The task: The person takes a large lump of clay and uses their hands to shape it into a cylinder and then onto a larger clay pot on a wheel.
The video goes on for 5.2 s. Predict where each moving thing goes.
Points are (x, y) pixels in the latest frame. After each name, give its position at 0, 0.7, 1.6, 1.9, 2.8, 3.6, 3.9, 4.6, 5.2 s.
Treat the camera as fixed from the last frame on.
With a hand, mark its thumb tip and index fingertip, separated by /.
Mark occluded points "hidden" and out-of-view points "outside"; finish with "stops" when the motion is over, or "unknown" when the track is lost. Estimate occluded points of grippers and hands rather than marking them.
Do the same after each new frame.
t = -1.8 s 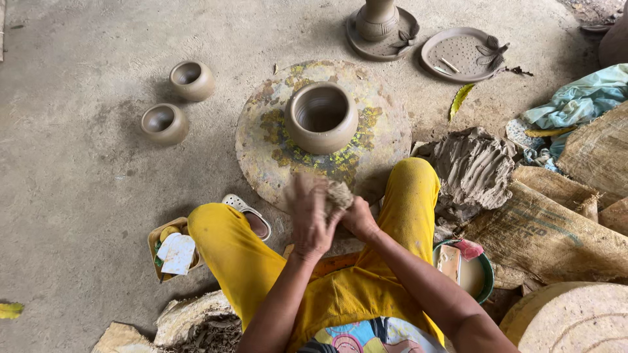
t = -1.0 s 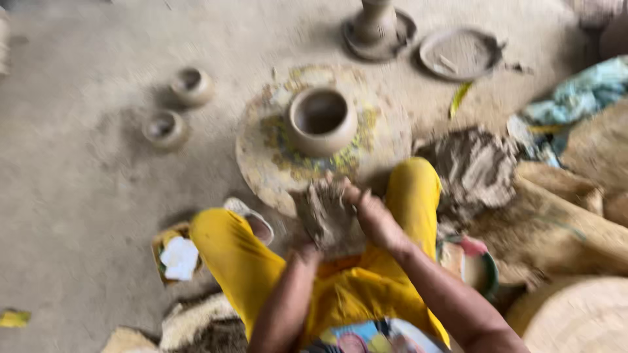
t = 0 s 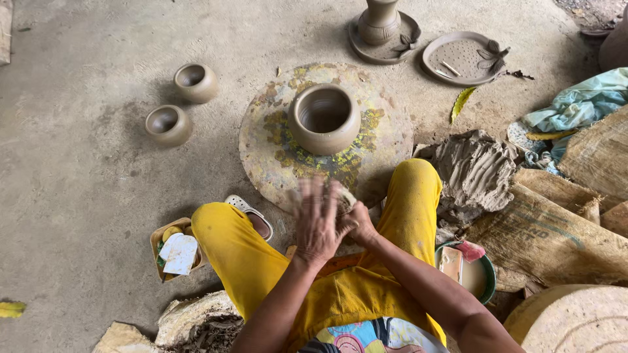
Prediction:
hand-worked lump of clay: (341, 204) (324, 190) (343, 209) (324, 201) (315, 209) (314, 211) (315, 201) (320, 206) (322, 206)
left hand: (346, 225)/(320, 186) (304, 182)/(329, 162) (334, 217)/(309, 172) (324, 195)/(307, 176) (287, 177)/(315, 170) (291, 185)/(317, 179) (291, 184)/(317, 179) (286, 184)/(317, 175) (293, 184)/(323, 178)
right hand: (337, 213)/(334, 207) (349, 181)/(363, 157) (336, 211)/(334, 195) (326, 221)/(326, 217) (473, 144)/(463, 134) (438, 158)/(454, 142) (439, 167)/(443, 158) (465, 192)/(486, 188) (350, 227)/(347, 197)

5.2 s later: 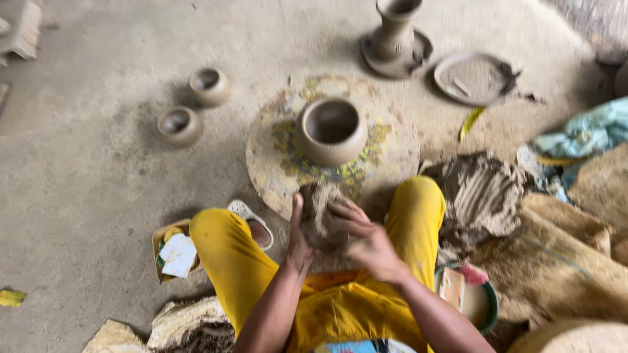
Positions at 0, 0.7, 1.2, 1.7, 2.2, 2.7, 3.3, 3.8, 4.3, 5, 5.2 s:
hand-worked lump of clay: (325, 216) (339, 224) (347, 237) (336, 233) (328, 234) (340, 215) (347, 215) (336, 218) (340, 208) (350, 187) (337, 194)
left hand: (297, 191)/(328, 187) (337, 211)/(330, 198) (304, 238)/(315, 163) (330, 220)/(319, 195) (309, 214)/(312, 200) (338, 236)/(337, 201) (348, 228)/(333, 173) (348, 219)/(340, 195) (361, 247)/(344, 190) (376, 234)/(340, 169) (355, 220)/(342, 189)
right hand: (352, 240)/(351, 208) (332, 245)/(357, 201) (373, 281)/(352, 195) (335, 262)/(363, 205) (336, 287)/(368, 214) (333, 261)/(368, 199) (338, 266)/(371, 195) (359, 277)/(373, 192) (333, 254)/(362, 197) (336, 237)/(375, 186) (347, 271)/(374, 196)

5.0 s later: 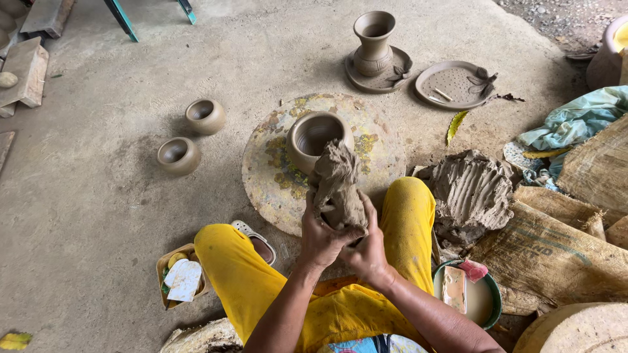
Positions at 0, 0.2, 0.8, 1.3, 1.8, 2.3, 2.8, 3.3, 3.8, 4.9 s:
hand-worked lump of clay: (339, 190) (328, 198) (330, 186) (350, 178) (346, 188) (345, 190) (360, 199) (360, 211) (356, 206) (365, 167)
left hand: (364, 229)/(327, 174) (346, 220)/(332, 194) (359, 231)/(335, 183) (366, 226)/(318, 158) (354, 221)/(330, 201) (347, 220)/(319, 206) (365, 246)/(349, 216) (367, 255)/(359, 214) (363, 264)/(365, 212) (365, 232)/(338, 174)
right hand: (331, 241)/(363, 190) (343, 272)/(362, 198) (330, 254)/(365, 189) (336, 236)/(365, 185) (362, 215)/(396, 125) (348, 184)/(362, 132) (384, 206)/(355, 122) (370, 220)/(338, 148) (360, 220)/(354, 157) (349, 176)/(365, 144)

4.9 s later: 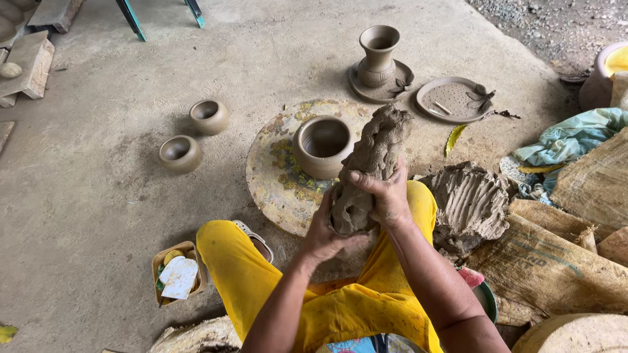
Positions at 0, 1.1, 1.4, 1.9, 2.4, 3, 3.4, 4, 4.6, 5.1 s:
hand-worked lump of clay: (368, 170) (368, 180) (357, 168) (354, 174) (341, 184) (346, 199) (354, 196) (365, 173) (365, 158) (399, 164)
left hand: (366, 232)/(340, 176) (347, 271)/(358, 187) (363, 232)/(354, 187) (372, 228)/(352, 182) (359, 222)/(350, 192) (358, 233)/(327, 144) (365, 246)/(335, 153) (373, 248)/(369, 187) (374, 234)/(355, 196) (374, 224)/(363, 190)
right hand: (353, 177)/(369, 147) (370, 184)/(362, 136) (379, 213)/(390, 116) (335, 191)/(360, 119) (346, 228)/(354, 121) (330, 192)/(334, 160) (342, 185)/(345, 150) (360, 150)/(365, 114) (365, 136)/(394, 45) (403, 130)/(425, 106)

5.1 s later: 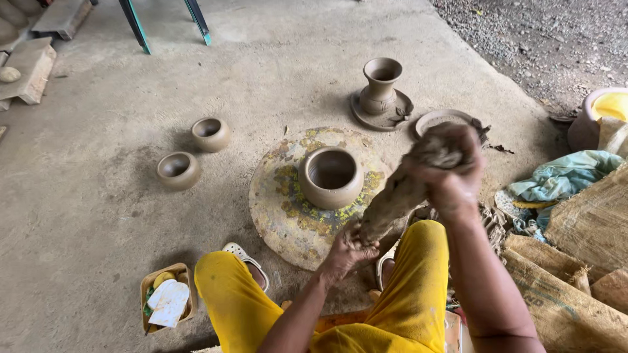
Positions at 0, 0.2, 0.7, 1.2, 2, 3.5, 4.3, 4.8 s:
hand-worked lump of clay: (402, 191) (418, 167) (394, 170) (392, 167) (387, 159) (385, 137) (374, 152) (379, 158)
large round clay pot: (331, 177) (331, 177) (335, 147) (334, 147) (331, 152) (325, 164) (322, 177) (321, 172)
paint-speckled pottery wheel: (330, 200) (330, 200) (330, 200) (330, 200) (330, 200) (330, 200) (330, 200) (325, 187)
left hand: (373, 249)/(362, 212) (352, 212)/(347, 182) (326, 209)/(329, 167) (322, 193)/(317, 184) (328, 209)/(342, 154) (359, 190)/(342, 140) (290, 222)/(269, 215) (340, 204)/(339, 146)
right hand: (410, 162)/(435, 139) (454, 135)/(482, 117) (434, 144)/(452, 137) (434, 141)/(449, 133) (421, 129)/(436, 118) (399, 106)/(412, 95) (403, 112)/(417, 103) (400, 131)/(415, 119)

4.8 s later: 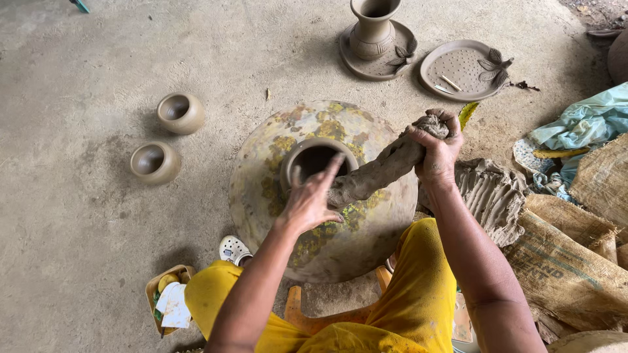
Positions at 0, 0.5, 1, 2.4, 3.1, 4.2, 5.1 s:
hand-worked lump of clay: (385, 167) (379, 169) (373, 169) (366, 163) (357, 176) (361, 183) (346, 188)
left hand: (341, 219)/(333, 155) (338, 221)/(347, 161) (340, 224)/(343, 153) (357, 211)/(338, 150) (333, 214)/(307, 202) (334, 216)/(341, 158) (329, 221)/(336, 160)
right hand: (411, 131)/(431, 114) (398, 135)/(416, 118) (389, 132)/(406, 118) (377, 122)/(393, 108) (383, 119)/(397, 107) (383, 160)/(384, 146) (365, 164)/(367, 154)

